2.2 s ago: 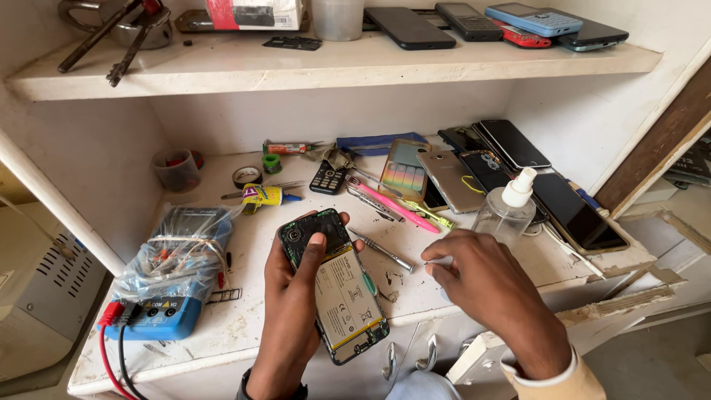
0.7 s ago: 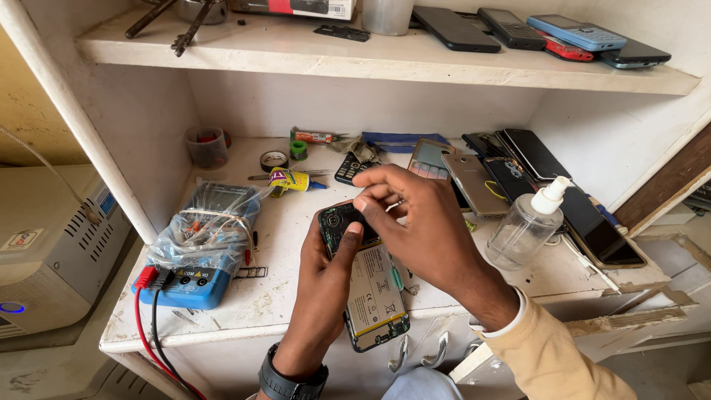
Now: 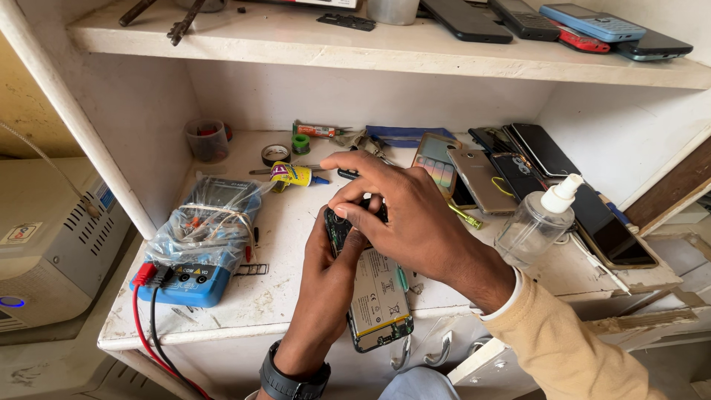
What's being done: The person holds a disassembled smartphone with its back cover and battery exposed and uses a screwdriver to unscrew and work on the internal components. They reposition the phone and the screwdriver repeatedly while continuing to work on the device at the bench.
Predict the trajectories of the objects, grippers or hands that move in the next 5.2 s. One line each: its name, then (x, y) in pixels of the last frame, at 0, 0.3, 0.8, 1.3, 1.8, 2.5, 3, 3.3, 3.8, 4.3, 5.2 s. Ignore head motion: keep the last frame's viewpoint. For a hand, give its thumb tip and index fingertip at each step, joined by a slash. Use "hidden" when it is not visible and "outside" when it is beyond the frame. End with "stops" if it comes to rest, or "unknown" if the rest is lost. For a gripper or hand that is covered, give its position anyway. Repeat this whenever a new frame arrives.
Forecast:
left hand: (360, 227)/(361, 200) (364, 229)/(363, 201) (364, 228)/(365, 206) (367, 226)/(367, 204) (367, 226)/(365, 208) (370, 229)/(357, 195) (373, 227)/(372, 209) (373, 227)/(373, 208) (370, 228)/(370, 204) (373, 228)/(375, 212) (367, 224)/(369, 212)
right hand: (339, 214)/(325, 164) (334, 214)/(316, 163) (356, 215)/(303, 170) (338, 218)/(299, 176) (355, 235)/(298, 192) (342, 206)/(298, 173) (348, 216)/(326, 194) (348, 212)/(332, 205) (346, 217)/(332, 212) (348, 217)/(330, 211) (339, 207)/(323, 202)

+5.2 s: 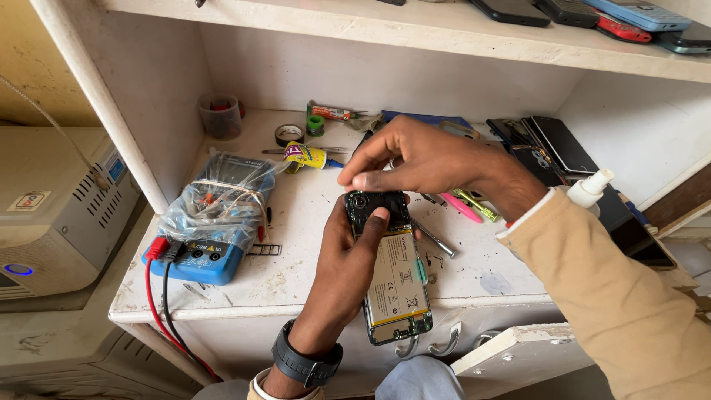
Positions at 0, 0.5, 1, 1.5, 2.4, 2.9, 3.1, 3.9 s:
disassembled smartphone with exposed battery: (389, 268) (382, 258) (379, 256) (379, 255) (383, 260) stops
silver precision screwdriver: (431, 237) (431, 237) (431, 237) (457, 196) (475, 181) (468, 180) (466, 180) (450, 162)
left hand: (385, 210)/(386, 197) (377, 205)/(384, 192) (372, 205)/(380, 189) (371, 201)/(373, 192) (379, 207)/(381, 197) stops
right hand: (357, 191)/(340, 184) (484, 191)/(482, 169) (442, 241)/(433, 219) (480, 190)/(464, 192) (482, 168)/(456, 177) (466, 169)/(448, 176) (462, 170)/(447, 178) (397, 150)/(420, 147)

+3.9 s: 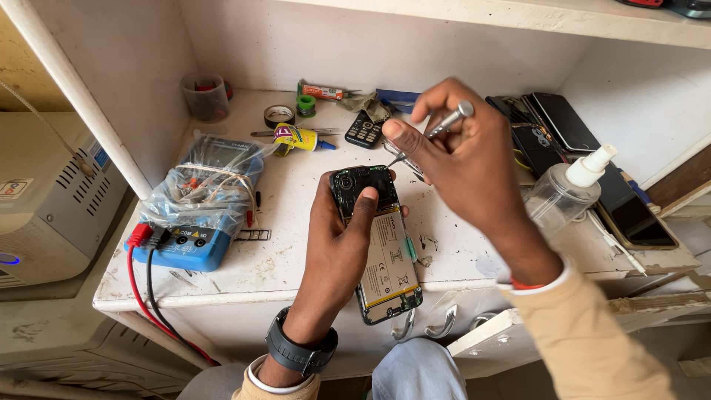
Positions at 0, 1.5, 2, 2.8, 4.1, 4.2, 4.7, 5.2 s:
silver precision screwdriver: (432, 133) (418, 145) (403, 160) (416, 150) (429, 147) (422, 151) (428, 151) (404, 163)
right hand: (387, 127)/(411, 125) (410, 172)/(415, 124) (410, 173)/(421, 147) (417, 181)/(409, 133) (415, 171)/(444, 141) (426, 180)/(412, 136) (418, 175)/(443, 148) (424, 165)/(453, 155)

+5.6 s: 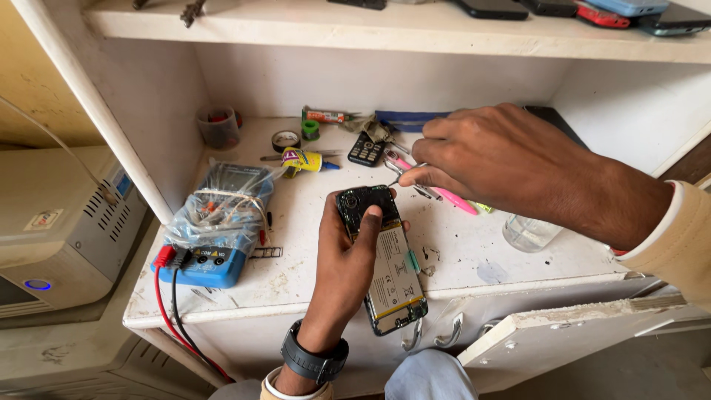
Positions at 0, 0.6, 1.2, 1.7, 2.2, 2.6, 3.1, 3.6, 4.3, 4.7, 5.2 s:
silver precision screwdriver: (411, 171) (411, 176) (402, 180) (404, 184) (421, 183) (425, 178) (428, 183) (424, 170) (417, 162) (453, 176) (447, 179)
right hand: (426, 192)/(439, 169) (429, 190)/(408, 162) (415, 187)/(441, 173) (410, 189)/(410, 162) (424, 192)/(421, 165) (418, 187)/(417, 173) (413, 183)/(422, 184) (401, 170)/(413, 174) (400, 171)/(413, 174) (439, 182)/(435, 168) (432, 189)/(429, 175)

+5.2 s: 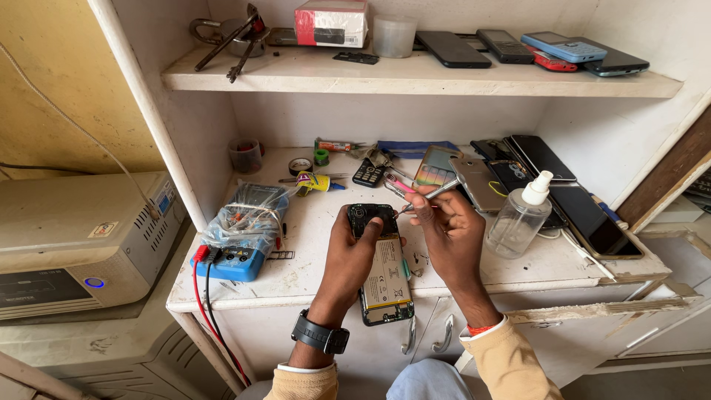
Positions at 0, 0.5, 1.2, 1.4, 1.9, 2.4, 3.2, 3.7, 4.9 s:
silver precision screwdriver: (431, 194) (429, 197) (433, 199) (431, 198) (429, 199) (426, 188) (421, 184) (417, 184) (411, 185)
right hand: (418, 202)/(417, 191) (417, 202)/(418, 192) (412, 204)/(419, 196) (416, 203)/(422, 187) (401, 205)/(412, 201) (409, 195)/(403, 189) (401, 189)/(461, 137) (416, 179)/(433, 149) (406, 184)/(417, 147)

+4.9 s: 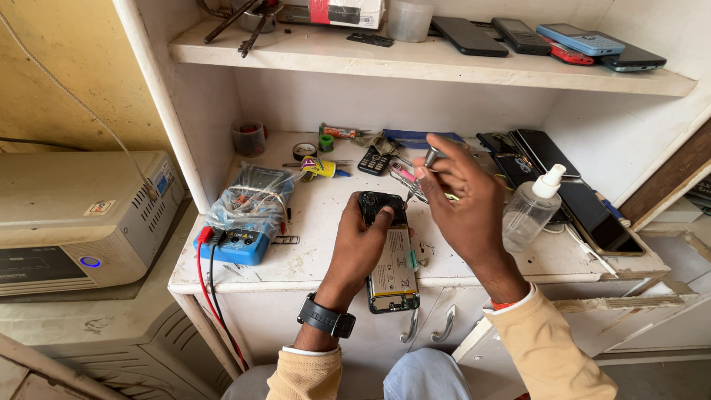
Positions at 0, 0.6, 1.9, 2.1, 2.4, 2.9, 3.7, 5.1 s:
silver precision screwdriver: (422, 173) (429, 178) (426, 176) (431, 180) (424, 182) (422, 190) stops
right hand: (418, 172)/(431, 135) (409, 177)/(428, 132) (414, 176)/(428, 145) (414, 172)/(431, 152) (412, 170)/(428, 164) (417, 187)/(434, 178) (428, 206)/(422, 185) (429, 205)/(417, 178)

